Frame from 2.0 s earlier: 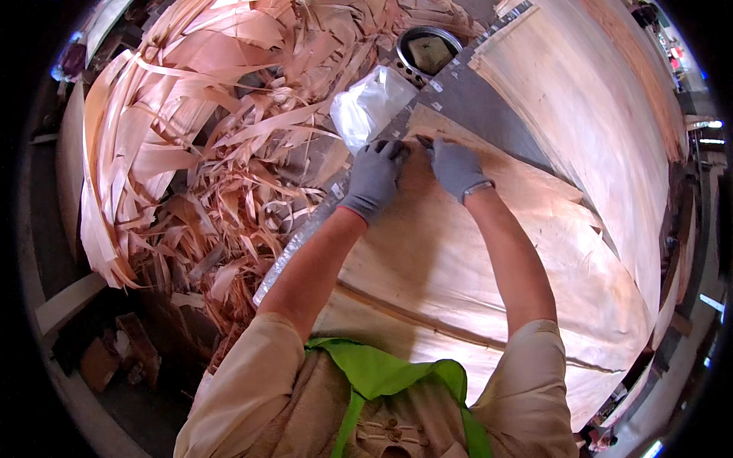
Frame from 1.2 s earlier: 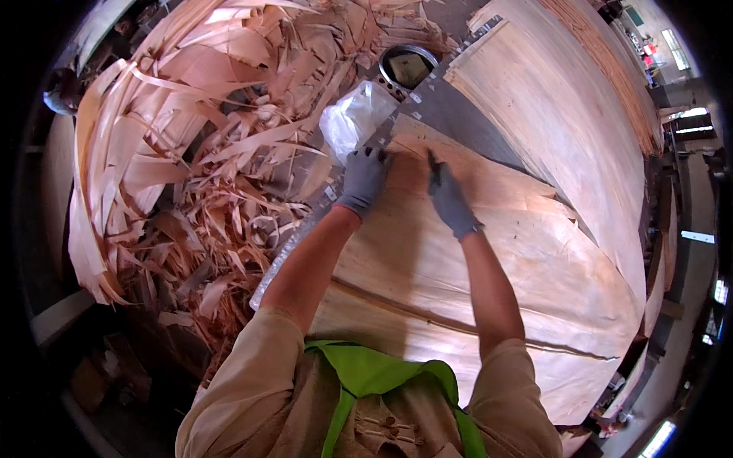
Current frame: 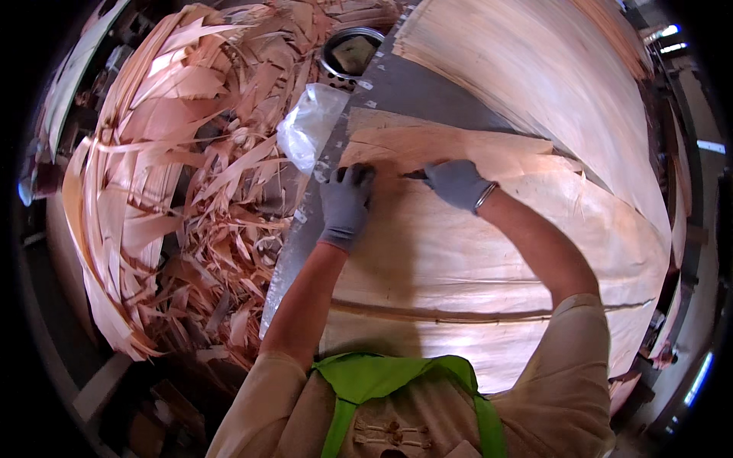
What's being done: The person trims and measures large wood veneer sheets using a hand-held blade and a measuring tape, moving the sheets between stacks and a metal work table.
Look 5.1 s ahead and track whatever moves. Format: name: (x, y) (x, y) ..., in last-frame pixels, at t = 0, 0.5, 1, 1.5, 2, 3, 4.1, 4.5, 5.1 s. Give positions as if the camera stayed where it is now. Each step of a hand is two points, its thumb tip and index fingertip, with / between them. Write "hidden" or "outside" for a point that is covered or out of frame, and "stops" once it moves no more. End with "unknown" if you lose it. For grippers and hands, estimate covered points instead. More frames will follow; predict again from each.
dark hand-held blade: (416, 175) (501, 173) (507, 186) (485, 309) (407, 185) hidden (620, 422) (382, 299) (377, 196)
white tape strip: hidden hidden hidden hidden hidden (719, 252) (648, 320) (353, 234) (360, 169)
long veneer offcut: (458, 149) (458, 149) (459, 170) (487, 419) hidden hidden hidden hidden hidden
left hand: (365, 192)/(371, 171) (367, 191)/(371, 170) (361, 183)/(369, 166) (369, 174)/(372, 166) (368, 157)/(372, 158) (438, 115)/(453, 114) unknown
right hand: (431, 174)/(434, 172) (502, 184)/(505, 173) (515, 191)/(517, 187) (486, 313)/(486, 310) (426, 179)/(425, 178) unknown

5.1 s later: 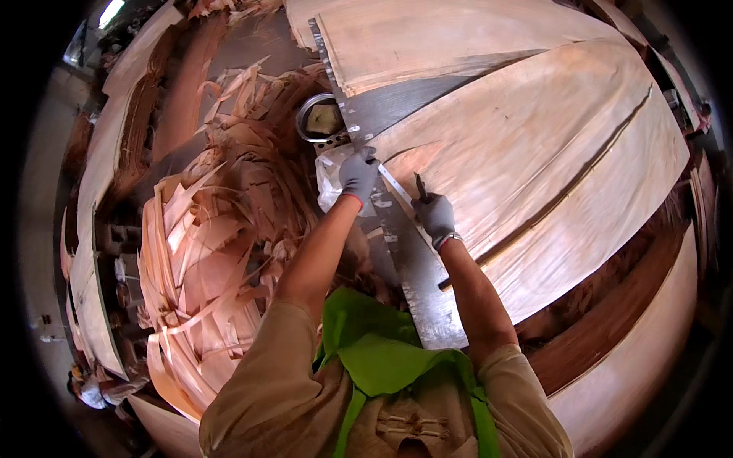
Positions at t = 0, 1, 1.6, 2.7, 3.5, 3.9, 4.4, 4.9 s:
large wood veneer sheet: (544, 160) (544, 160) (544, 160) (526, 171) (565, 144) (595, 176) (613, 198) (586, 232)
dark hand-held blade: (421, 190) (419, 215) (446, 142) (468, 307) (454, 343) hidden hidden hidden
long bamboo stick: (567, 192) (567, 192) (567, 192) (553, 210) (592, 205) (615, 164) (544, 239) (440, 316)
white tape strip: (395, 185) (403, 189) hidden (405, 186) (403, 169) hidden hidden hidden
left hand: (376, 160)/(373, 151) (395, 197)/(412, 192) (419, 164)/(434, 152) (392, 153)/(391, 146) (405, 145)/(404, 141) (588, 285)/(582, 273) (510, 320)/(515, 312) (510, 279)/(512, 270)
right hand: (414, 200)/(419, 206) (407, 221)/(413, 230) (439, 147)/(448, 150) (459, 300)/(454, 303) (446, 333)/(445, 334) (448, 298)/(447, 294) (435, 288)/(435, 279) (450, 326)/(452, 319)

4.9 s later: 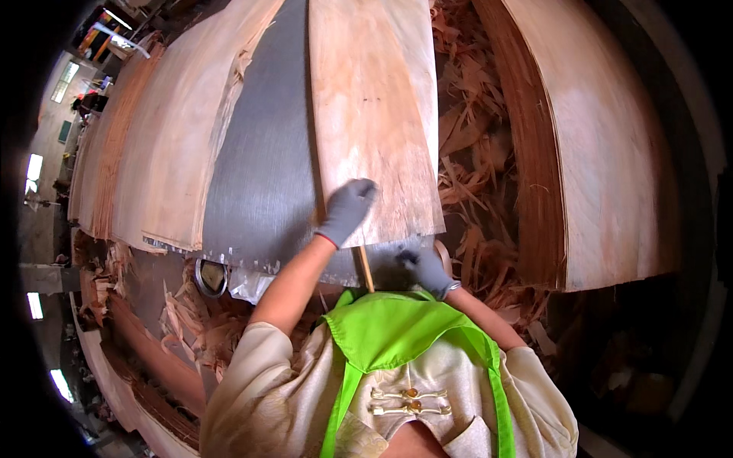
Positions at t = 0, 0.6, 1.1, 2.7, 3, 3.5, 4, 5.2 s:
large wood veneer sheet: (376, 92) (369, 104) (369, 104) (373, 117) stops
dark hand-held blade: hidden (399, 195) (387, 198) (457, 206) (453, 211) (445, 208) (466, 198) (414, 233)
small veneer scrap: hidden hidden hidden hidden hidden (403, 212) (396, 208) (399, 226)
left hand: (375, 191)/(372, 184) (363, 192)/(366, 183) (356, 189)/(360, 178) (400, 232)/(394, 212) (396, 233)/(393, 226) (389, 226)/(388, 225) (365, 203)/(364, 204) (404, 167)/(405, 148)
right hand: (404, 259)/(400, 254) (400, 204)/(406, 207) (395, 203)/(404, 203) (444, 216)/(446, 219) (443, 217)/(442, 224) (440, 215)/(433, 225) (450, 204)/(450, 207) (394, 243)/(395, 245)

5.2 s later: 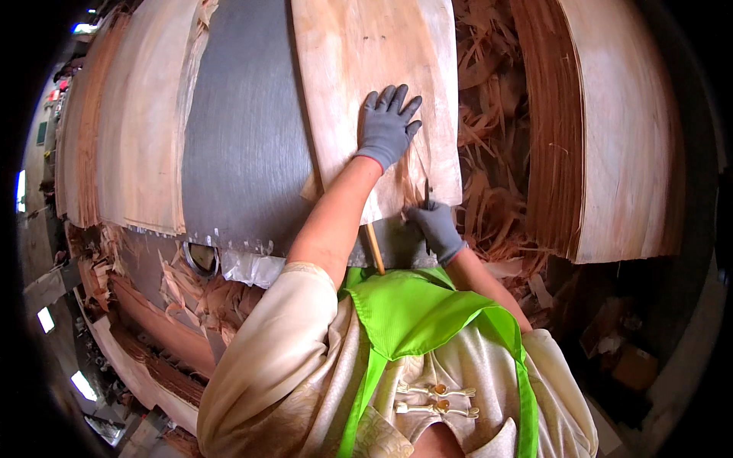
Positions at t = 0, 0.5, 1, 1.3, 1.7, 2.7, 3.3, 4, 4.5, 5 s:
large wood veneer sheet: (376, 57) (376, 57) (376, 57) (376, 57) (376, 57) outside outside outside (627, 115) (670, 150)
dark hand-held blade: (427, 200) (465, 262) (423, 175) (417, 169) (429, 185) (458, 154) (430, 102) (569, 139) (692, 248) (706, 267)
long bamboo stick: (374, 247) (374, 247) (374, 247) (374, 247) (374, 247) (359, 229) (451, 210) (560, 253) (646, 324) (671, 322)
small veneer scrap: (410, 192) (454, 235) hidden hidden hidden hidden hidden hidden hidden hidden
left hand: (416, 121)/(418, 97) (418, 120)/(418, 96) (413, 118)/(415, 94) (414, 114)/(413, 90) (416, 117)/(415, 93) (376, 244)/(360, 239) (457, 232)/(453, 218) (432, 265)/(430, 255) (478, 258)/(468, 246) (530, 215)/(530, 206)
right hand: (405, 213)/(405, 213) (464, 271)/(469, 267) (405, 183)/(401, 189) (399, 174)/(401, 187) (414, 199)/(416, 211) (447, 165)/(450, 167) (426, 112)/(436, 113) (554, 145)/(547, 148) (689, 250)/(677, 245) (704, 268)/(699, 258)

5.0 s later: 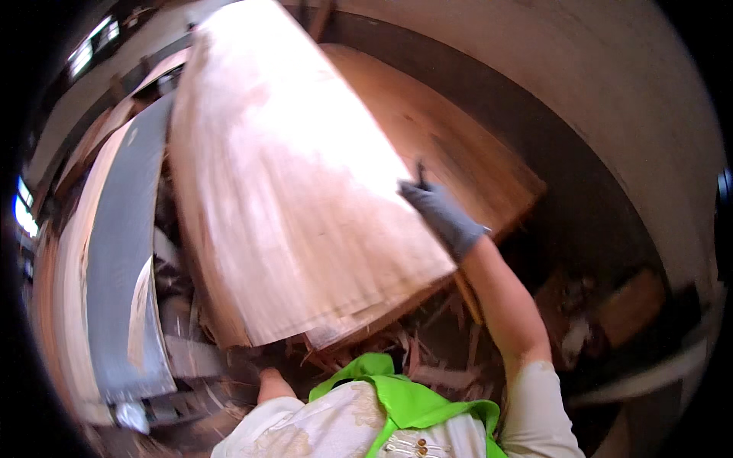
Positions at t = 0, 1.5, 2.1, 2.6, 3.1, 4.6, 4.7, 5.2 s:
large wood veneer sheet: (298, 172) (398, 134) (382, 149) (378, 164) (379, 195) (344, 172) stops
dark hand-held blade: (420, 175) (507, 156) (506, 170) (503, 180) (504, 183) (531, 226) (528, 226) hidden
long bamboo stick: (467, 298) hidden hidden hidden hidden (530, 234) (527, 234) (523, 236)
left hand: (254, 336)/(263, 329) (316, 290)/(293, 300) (311, 317)/(303, 317) (333, 324)/(322, 323) (327, 315)/(321, 315) (419, 281)/(399, 272) (437, 273)/(421, 259) (436, 276)/(423, 268)
right hand: (401, 184)/(397, 189) (505, 161)/(504, 159) (504, 174)/(506, 175) (499, 184)/(501, 179) (499, 185)/(498, 178) (526, 224)/(528, 223) (523, 226)/(525, 226) (529, 247)/(533, 249)

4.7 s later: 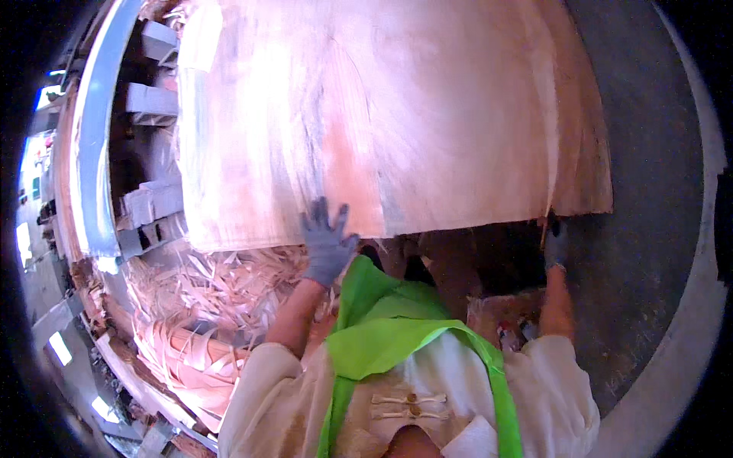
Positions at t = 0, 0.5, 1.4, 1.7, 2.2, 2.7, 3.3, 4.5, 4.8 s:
dark hand-held blade: (554, 226) hidden hidden hidden hidden hidden outside (341, 299) (231, 245)
long bamboo stick: (544, 234) (538, 229) (601, 30) (506, 56) (440, 55) (503, 186) (487, 440) (171, 148) (114, 150)
left hand: (338, 233)/(319, 207) (358, 221)/(350, 198) (360, 215)/(355, 192) (362, 214)/(355, 193) (369, 206)/(362, 187) (402, 235)/(415, 205) (262, 245)/(273, 230) (222, 319)/(227, 311) (184, 277)/(189, 264)
right hand: (548, 222)/(554, 220) (532, 253)/(538, 255) (543, 254)/(545, 255) (534, 256)/(536, 257) (502, 286)/(505, 283) outside outside (326, 298)/(335, 309) (229, 254)/(235, 259)

